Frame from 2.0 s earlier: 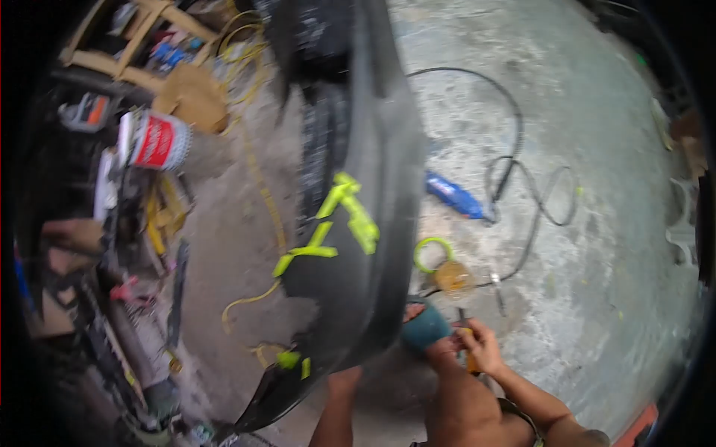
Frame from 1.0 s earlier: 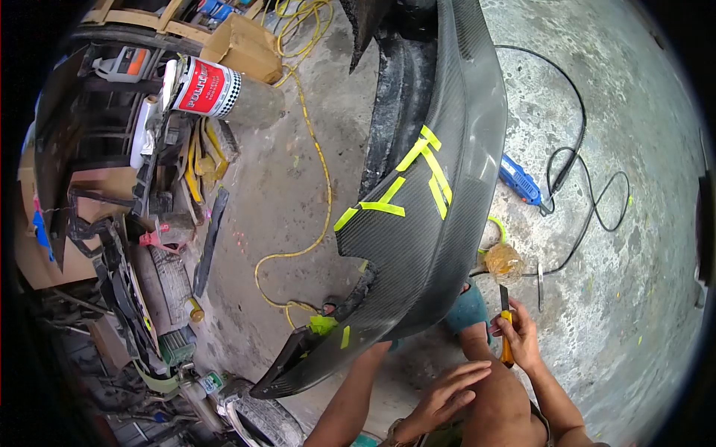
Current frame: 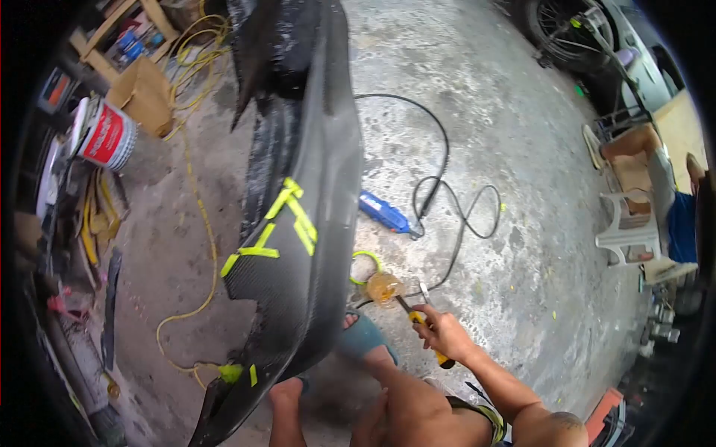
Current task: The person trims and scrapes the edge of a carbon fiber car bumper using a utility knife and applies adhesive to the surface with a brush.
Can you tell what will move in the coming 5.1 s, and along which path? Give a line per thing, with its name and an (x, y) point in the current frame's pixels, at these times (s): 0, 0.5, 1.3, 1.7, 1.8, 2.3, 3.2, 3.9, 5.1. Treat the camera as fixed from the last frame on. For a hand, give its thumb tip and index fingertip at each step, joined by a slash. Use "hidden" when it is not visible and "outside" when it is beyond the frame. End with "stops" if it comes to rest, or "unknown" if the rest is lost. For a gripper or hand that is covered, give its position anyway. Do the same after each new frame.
yellow utility knife: (425, 327) (414, 320) (428, 328) (437, 324) (395, 351) (193, 439) (192, 439) (191, 433) (193, 429)
left hand: (269, 354)/(278, 340) (283, 357)/(281, 345) (338, 401)/(335, 386) outside outside outside/(181, 438) outside/(189, 444) stops
right hand: (417, 326)/(414, 309) (402, 310)/(401, 298) (420, 322)/(416, 308) (426, 321)/(420, 310) (381, 353)/(370, 337) (198, 445)/(184, 435) (200, 446)/(188, 438) (205, 439)/(187, 438) (209, 438)/(190, 436)

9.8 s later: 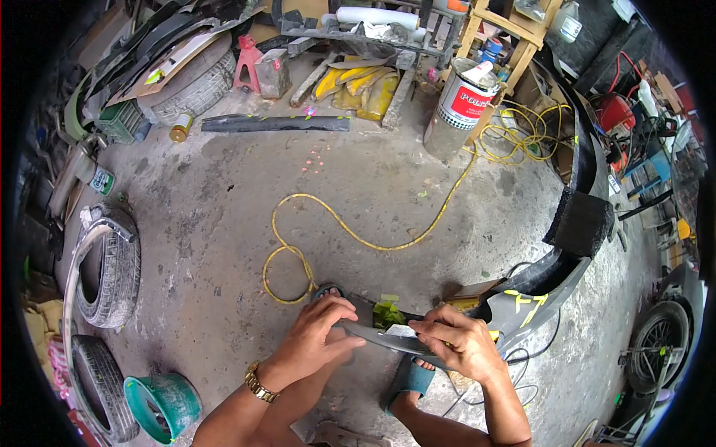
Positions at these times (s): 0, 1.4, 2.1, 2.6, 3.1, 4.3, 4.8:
yellow utility knife: (443, 333) (443, 333) (465, 374) (447, 375) stops
right hand: (422, 340)/(412, 324) (420, 341)/(410, 327) (427, 383)/(421, 359) (414, 357)/(419, 345) (398, 344)/(410, 346) stops

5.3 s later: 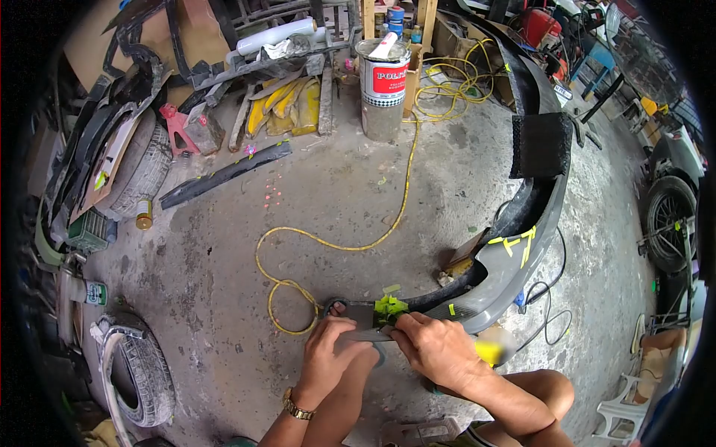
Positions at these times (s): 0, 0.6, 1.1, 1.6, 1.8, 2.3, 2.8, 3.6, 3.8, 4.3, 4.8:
yellow utility knife: (453, 343) (460, 338) (459, 325) (458, 337) (457, 340) (456, 336) (461, 334) (447, 352) (449, 352) (448, 352) (459, 335)

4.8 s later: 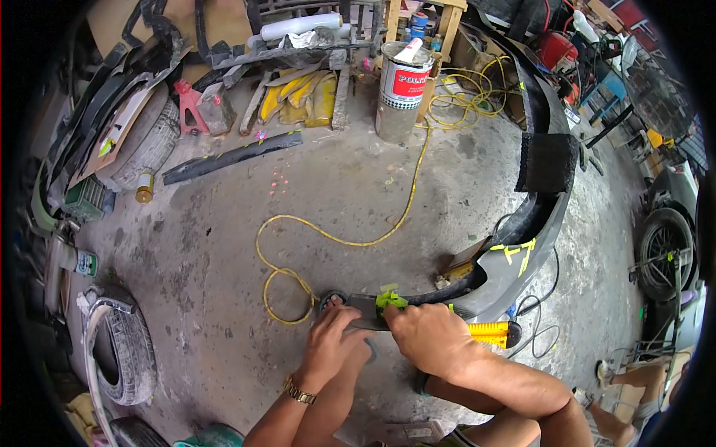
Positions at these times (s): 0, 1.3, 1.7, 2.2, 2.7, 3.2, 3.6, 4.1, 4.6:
yellow utility knife: (464, 330) (600, 336) (535, 399) (483, 402) (490, 399) stops
left hand: (369, 331)/(357, 315) (342, 330)/(339, 313) (374, 331)/(366, 302) (346, 381)/(344, 366) (357, 324)/(365, 309) (389, 334)/(385, 319) (379, 338)/(376, 322) stops
right hand: (395, 325)/(401, 320) (590, 336)/(594, 309) (526, 395)/(531, 386) (481, 399)/(492, 390) (452, 351)/(453, 340) (424, 333)/(424, 322) (418, 334)/(417, 325) (417, 333)/(415, 324) (435, 334)/(434, 326)

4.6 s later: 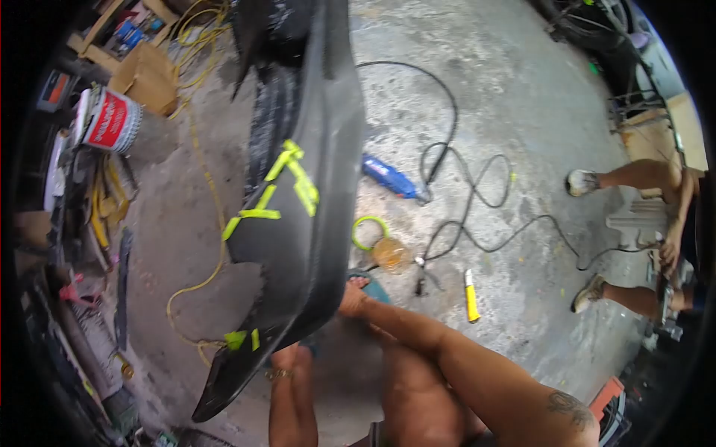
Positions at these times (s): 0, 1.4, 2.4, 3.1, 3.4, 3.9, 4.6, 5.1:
yellow utility knife: (471, 297) (471, 297) (471, 297) (471, 297) (471, 297) (471, 297) (471, 293) (472, 280)
black power plug with cord: (420, 285) (416, 294) (401, 301) (395, 307) (393, 299) (416, 307) hidden hidden
yellow extension cord with socket end: hidden (375, 295) (385, 308) (374, 331) (368, 324) (407, 320) hidden hidden
left hand: (303, 331)/(290, 318) (363, 309)/(354, 295) (373, 317)/(370, 308) (343, 344)/(331, 331) (333, 405)/(321, 392) outside/(324, 444) outside/(306, 441) (316, 440)/(300, 421)
right hand: (332, 299)/(330, 287) (423, 297)/(422, 291) (404, 305)/(401, 300) (397, 314)/(397, 309) (397, 311)/(396, 308) (423, 313)/(422, 309) (457, 287)/(467, 278) (465, 286)/(474, 279)

